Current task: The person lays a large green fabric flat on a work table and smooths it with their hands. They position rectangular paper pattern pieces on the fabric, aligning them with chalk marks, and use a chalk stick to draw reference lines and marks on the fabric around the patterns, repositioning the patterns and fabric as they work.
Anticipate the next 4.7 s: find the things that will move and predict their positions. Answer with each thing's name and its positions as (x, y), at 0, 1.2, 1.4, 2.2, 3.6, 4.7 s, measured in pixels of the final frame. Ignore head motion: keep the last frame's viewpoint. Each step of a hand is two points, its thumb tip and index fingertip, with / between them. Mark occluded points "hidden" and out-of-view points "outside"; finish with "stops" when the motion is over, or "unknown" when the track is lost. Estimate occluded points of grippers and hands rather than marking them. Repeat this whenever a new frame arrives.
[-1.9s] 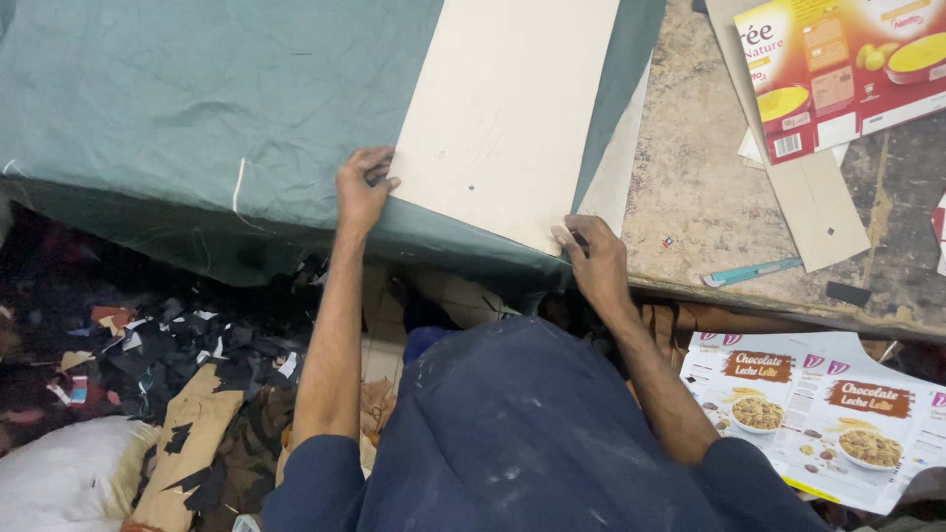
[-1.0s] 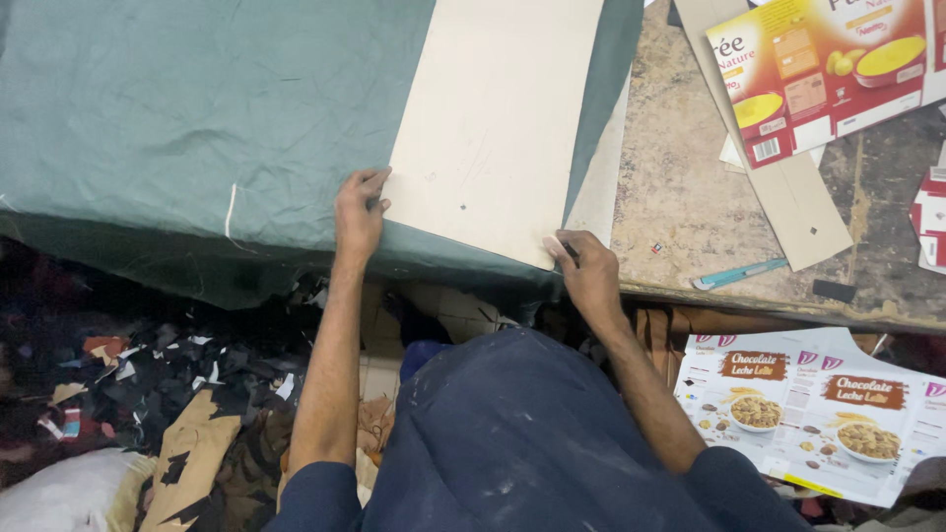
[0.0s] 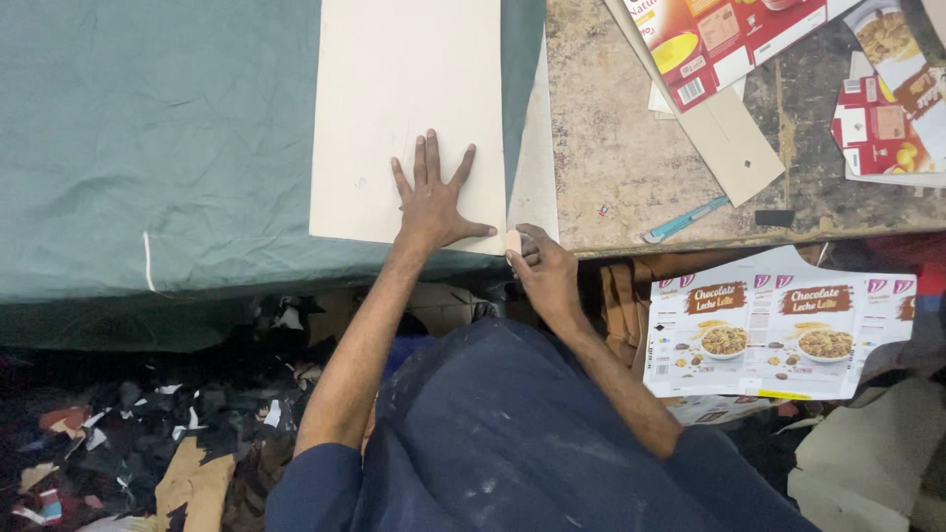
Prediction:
narrow beige paper pattern strip: (680, 96) (680, 96) (680, 96) (680, 96) (664, 56) (484, 112)
pale pink tailor's chalk: (513, 242) (508, 201) (507, 199) (505, 179) (717, 147) (522, 221)
left hand: (495, 239)/(471, 148) (476, 82)/(481, 65) (491, 31)/outside (488, 45)/outside (493, 38)/outside outside
right hand: (510, 255)/(519, 229) (504, 207)/(517, 183) (502, 206)/(516, 182) (498, 188)/(512, 164) (698, 154)/(721, 136) (513, 228)/(520, 231)

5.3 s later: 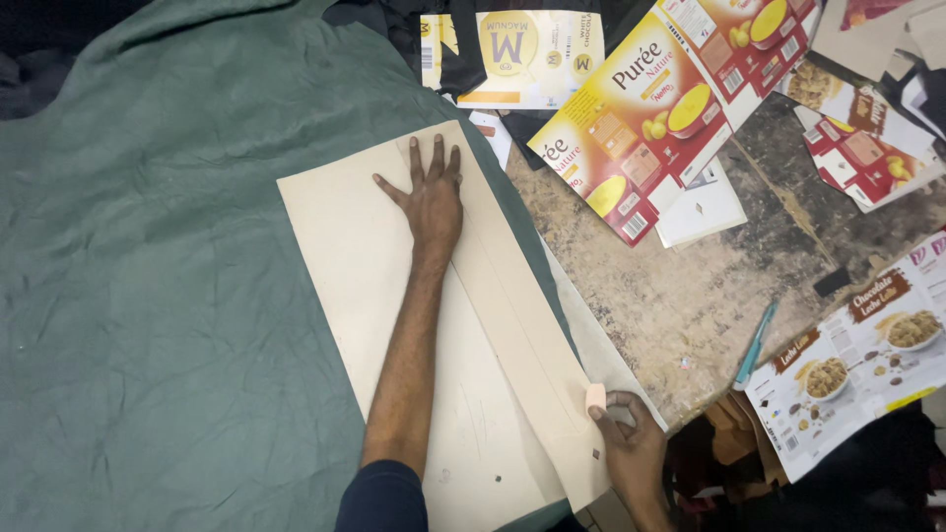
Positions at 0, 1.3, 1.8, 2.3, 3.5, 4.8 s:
narrow beige paper pattern strip: (513, 313) (497, 293) stops
pale pink tailor's chalk: (596, 398) (589, 455) (575, 474) (585, 396) (476, 147) (317, 168)
left hand: (451, 179)/(453, 152) (491, 256)/(452, 157) (490, 256)/(449, 158) (495, 257)/(452, 156) (503, 244)/(459, 158) (513, 213)/(456, 150)
right hand: (595, 409)/(600, 403) (605, 470)/(607, 454) (587, 479)/(587, 454) (587, 406)/(595, 391) (474, 159)/(480, 136) (331, 171)/(325, 158)

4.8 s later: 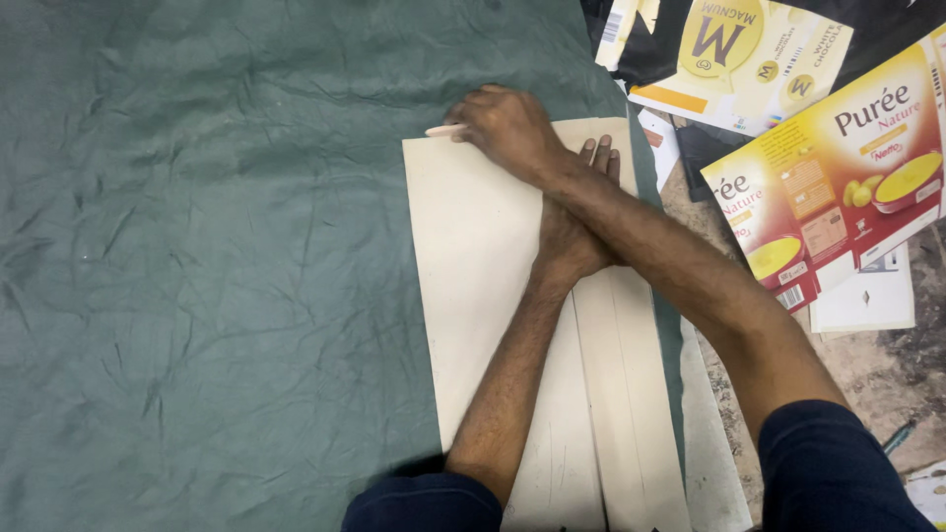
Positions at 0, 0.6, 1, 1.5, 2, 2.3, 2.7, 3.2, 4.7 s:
narrow beige paper pattern strip: (616, 332) (616, 332) (616, 332) (616, 332) (616, 350) (520, 399) (399, 422) (384, 359) (379, 380)
pale pink tailor's chalk: (443, 130) (508, 123) (713, 120) (640, 528) outside outside outside outside outside
left hand: (651, 244)/(609, 152) (633, 269)/(617, 164) (630, 272)/(611, 157) (625, 262)/(606, 147) (580, 341)/(533, 290) (510, 363)/(450, 323) (384, 367)/(326, 320) (380, 352)/(328, 290) (377, 330)/(327, 279)
right hand: (458, 137)/(456, 120) (528, 124)/(523, 109) (721, 129)/(727, 128) outside/(647, 512) outside outside outside outside outside

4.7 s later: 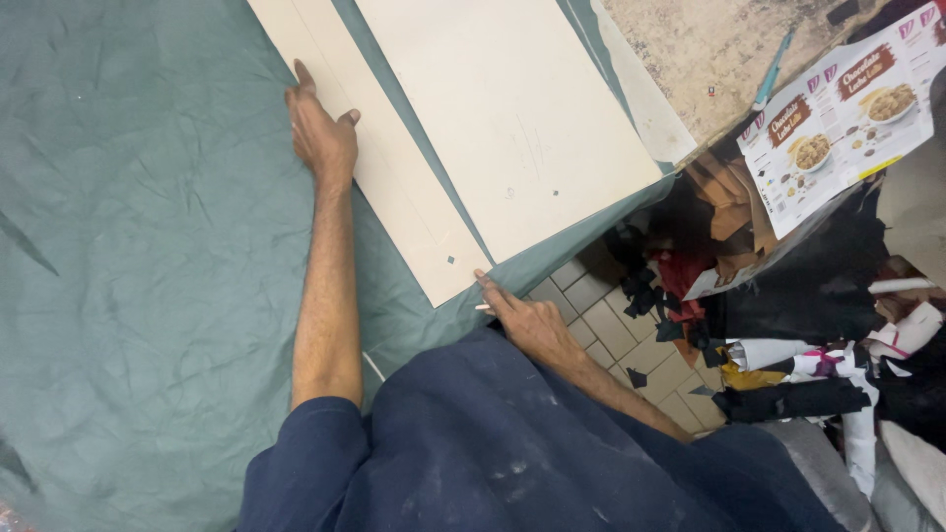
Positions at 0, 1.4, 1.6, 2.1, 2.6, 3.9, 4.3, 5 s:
pale pink tailor's chalk: (483, 307) (490, 294) (491, 295) (511, 250) (493, 254) outside outside outside
left hand: (354, 117)/(293, 66) (356, 118)/(291, 72) (358, 119)/(296, 72) (361, 128)/(309, 3) (362, 126)/(310, 4) (367, 135)/(316, 5) (372, 86)/outside (357, 37)/outside
right hand: (502, 308)/(491, 283) (495, 298)/(487, 264) (494, 296)/(487, 264) (516, 263)/(519, 237) (496, 266)/(504, 251) outside outside outside

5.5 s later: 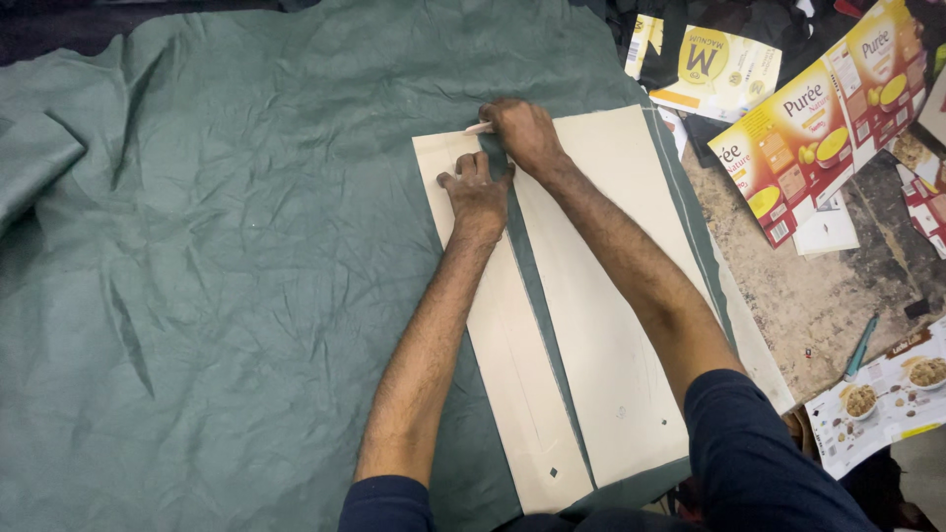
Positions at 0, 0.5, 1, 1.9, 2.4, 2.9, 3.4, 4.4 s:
wide cream paper pattern: (624, 281) (624, 281) (624, 281) (624, 281) (611, 274) (606, 267) (598, 267) (597, 253)
pale pink tailor's chalk: (479, 129) (549, 105) (572, 433) (563, 446) (709, 385) (685, 376) (680, 371) (621, 407)
left hand: (496, 222)/(510, 169) (495, 243)/(511, 167) (494, 221)/(484, 154) (509, 461)/(452, 430) (597, 462)/(557, 430) (592, 462)/(566, 429) (598, 422)/(562, 405) (598, 393)/(572, 380)
right hand: (489, 120)/(482, 110) (568, 108)/(564, 92) (598, 463)/(595, 447) (594, 490)/(593, 481) (761, 422)/(766, 411) (741, 411)/(740, 399) (741, 409)/(741, 398) (686, 454)/(674, 434)

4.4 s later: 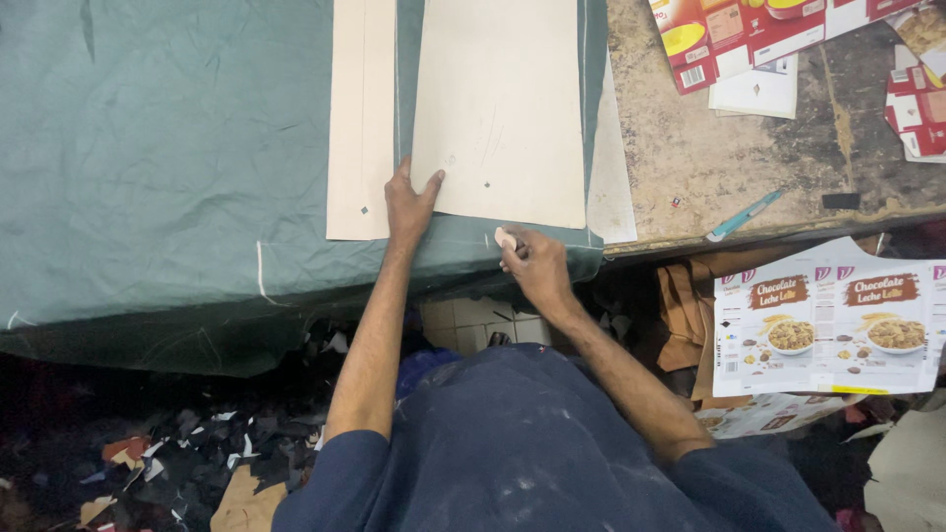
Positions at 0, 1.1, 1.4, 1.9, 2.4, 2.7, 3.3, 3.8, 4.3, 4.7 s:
wide cream paper pattern: (500, 66) (446, 7) outside outside outside outside (720, 119) (886, 374) (842, 300) (842, 300)
narrow beige paper pattern strip: (362, 81) (362, 81) (362, 81) (362, 81) (362, 81) (362, 81) (362, 81) (362, 81) (390, 78) (417, 71)
pale pink tailor's chalk: (504, 239) (554, 206) (487, 184) (493, 169) (616, 156) (651, 158) (663, 161) (673, 164) stops
left hand: (441, 172)/(424, 158) (393, 143)/(377, 129) (346, 131)/(314, 123) (353, 132)/(320, 124) (354, 131)/(322, 123) (354, 134)/(333, 120) (590, 283)/(591, 248) (392, 224)/(364, 200) (393, 208)/(332, 182) (445, 196)/(396, 191)
right hand: (503, 245)/(503, 229) (555, 208)/(554, 189) (489, 185)/(483, 170) (490, 167)/(491, 156) (617, 151)/(618, 141) (648, 155)/(666, 134) (664, 294)/(675, 283) (791, 373)/(790, 370) (661, 296)/(652, 293) (637, 292)/(632, 281)

